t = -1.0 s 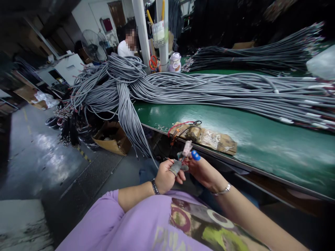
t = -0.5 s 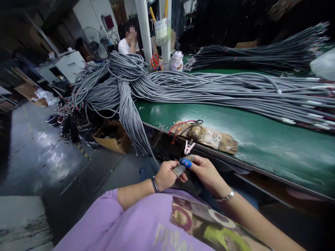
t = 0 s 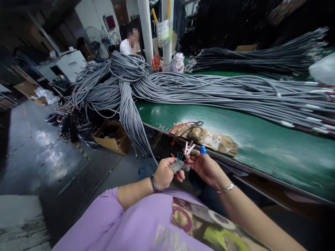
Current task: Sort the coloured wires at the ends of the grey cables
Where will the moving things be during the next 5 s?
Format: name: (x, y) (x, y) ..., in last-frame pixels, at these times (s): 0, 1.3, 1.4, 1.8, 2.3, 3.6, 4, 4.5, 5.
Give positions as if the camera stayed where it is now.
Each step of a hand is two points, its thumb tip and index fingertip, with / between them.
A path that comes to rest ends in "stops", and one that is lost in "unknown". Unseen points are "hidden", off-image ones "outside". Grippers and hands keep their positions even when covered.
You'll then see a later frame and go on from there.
left hand: (184, 160)/(186, 169) (188, 159)/(188, 169) (188, 159)/(188, 168) (187, 160)/(187, 169) (191, 171)/(185, 177) (184, 162)/(183, 171) (187, 160)/(188, 165) (188, 160)/(186, 165) (187, 160)/(189, 167)
right hand: (198, 146)/(187, 154) (196, 142)/(184, 149) (195, 141)/(183, 148) (196, 141)/(185, 148) (182, 164)/(183, 168) (193, 155)/(187, 159) (194, 143)/(185, 152) (195, 140)/(185, 147) (192, 144)/(187, 151)

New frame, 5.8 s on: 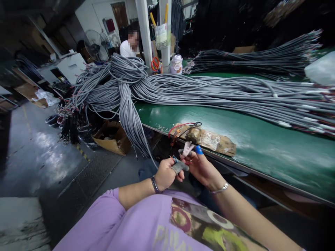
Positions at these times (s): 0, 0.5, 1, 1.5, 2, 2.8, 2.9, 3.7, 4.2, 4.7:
left hand: (186, 162)/(184, 170) (193, 173)/(186, 177) (193, 173)/(187, 181) (184, 164)/(185, 172) (183, 163)/(182, 173) (177, 158)/(179, 166) (178, 158)/(178, 165) (182, 161)/(183, 170) (186, 156)/(188, 163) (187, 158)/(188, 166)
right hand: (195, 147)/(183, 154) (184, 166)/(183, 168) (182, 164)/(184, 168) (187, 160)/(187, 164) (184, 160)/(186, 166) (182, 162)/(182, 163) (182, 164)/(182, 164) (188, 155)/(188, 159) unknown

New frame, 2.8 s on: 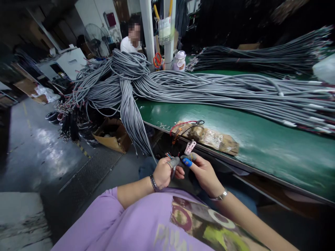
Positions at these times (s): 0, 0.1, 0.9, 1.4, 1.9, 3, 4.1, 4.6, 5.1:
left hand: (179, 157)/(180, 164) (180, 156)/(180, 164) (184, 160)/(184, 169) (189, 155)/(190, 162) (189, 156)/(190, 164) (190, 156)/(191, 164) (189, 158)/(188, 164) (191, 157)/(189, 164) (185, 160)/(184, 166)
right hand: (184, 160)/(184, 162) (184, 163)/(184, 163) (190, 154)/(190, 158) unknown

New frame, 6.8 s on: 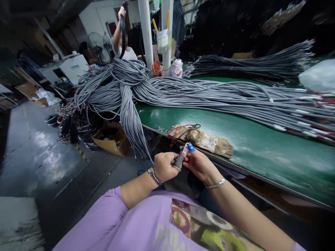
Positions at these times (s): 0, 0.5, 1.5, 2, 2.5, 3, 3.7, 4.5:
bunch of grey cables with white sleeves: hidden hidden hidden hidden (191, 104) (190, 119) (237, 122) (263, 129)
left hand: (179, 158)/(176, 163) (180, 159)/(176, 164) (186, 166)/(181, 160) (173, 137)/(173, 132) (182, 111)/(181, 104) (176, 122)/(169, 115) (222, 127)/(219, 116) (249, 137)/(245, 128)
right hand: (186, 145)/(185, 151) (191, 141)/(185, 147) (200, 158)/(194, 162) (251, 142)/(246, 141) (251, 136)/(250, 136) (255, 131)/(250, 135) (251, 132)/(250, 139) (255, 134)/(247, 134)

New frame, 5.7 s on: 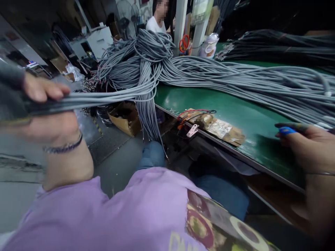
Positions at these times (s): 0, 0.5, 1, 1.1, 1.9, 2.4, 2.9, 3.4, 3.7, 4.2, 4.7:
bunch of grey cables with white sleeves: (105, 98) (147, 123) (154, 133) (154, 134) (154, 128) (159, 133) (157, 132) (161, 135) (158, 130) stops
left hand: (5, 111)/(49, 78) (147, 141)/(143, 144) (172, 145)/(172, 153) (173, 147)/(172, 155) (172, 140)/(172, 143) (180, 144)/(178, 150) (177, 148)/(172, 156) (183, 155)/(178, 158) (179, 145)/(176, 153) (182, 146)/(177, 154) (179, 142)/(176, 151)

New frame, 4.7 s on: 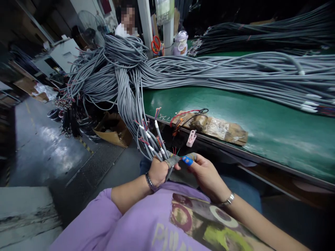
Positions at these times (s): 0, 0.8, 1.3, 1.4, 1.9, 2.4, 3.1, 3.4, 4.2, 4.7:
bunch of grey cables with white sleeves: (153, 145) (152, 144) (152, 144) (152, 144) (155, 144) (154, 145) (152, 143) (153, 144) (152, 139) (163, 136)
left hand: (179, 155)/(178, 166) (177, 156)/(179, 166) (177, 158)/(177, 166) (178, 158)/(176, 167) (181, 167)/(176, 169) (180, 161)/(176, 166) (178, 157)/(175, 166) (178, 159)/(176, 166) (183, 156)/(177, 160) (192, 151)/(187, 156)
right hand: (183, 157)/(187, 164) (180, 158)/(182, 159) (182, 160)/(182, 156) (181, 159)/(182, 156) (183, 159)/(183, 154) (182, 161)/(182, 163) (184, 158)/(181, 160) (181, 158)/(181, 160) (199, 139)/(191, 147) (198, 132)/(186, 142)

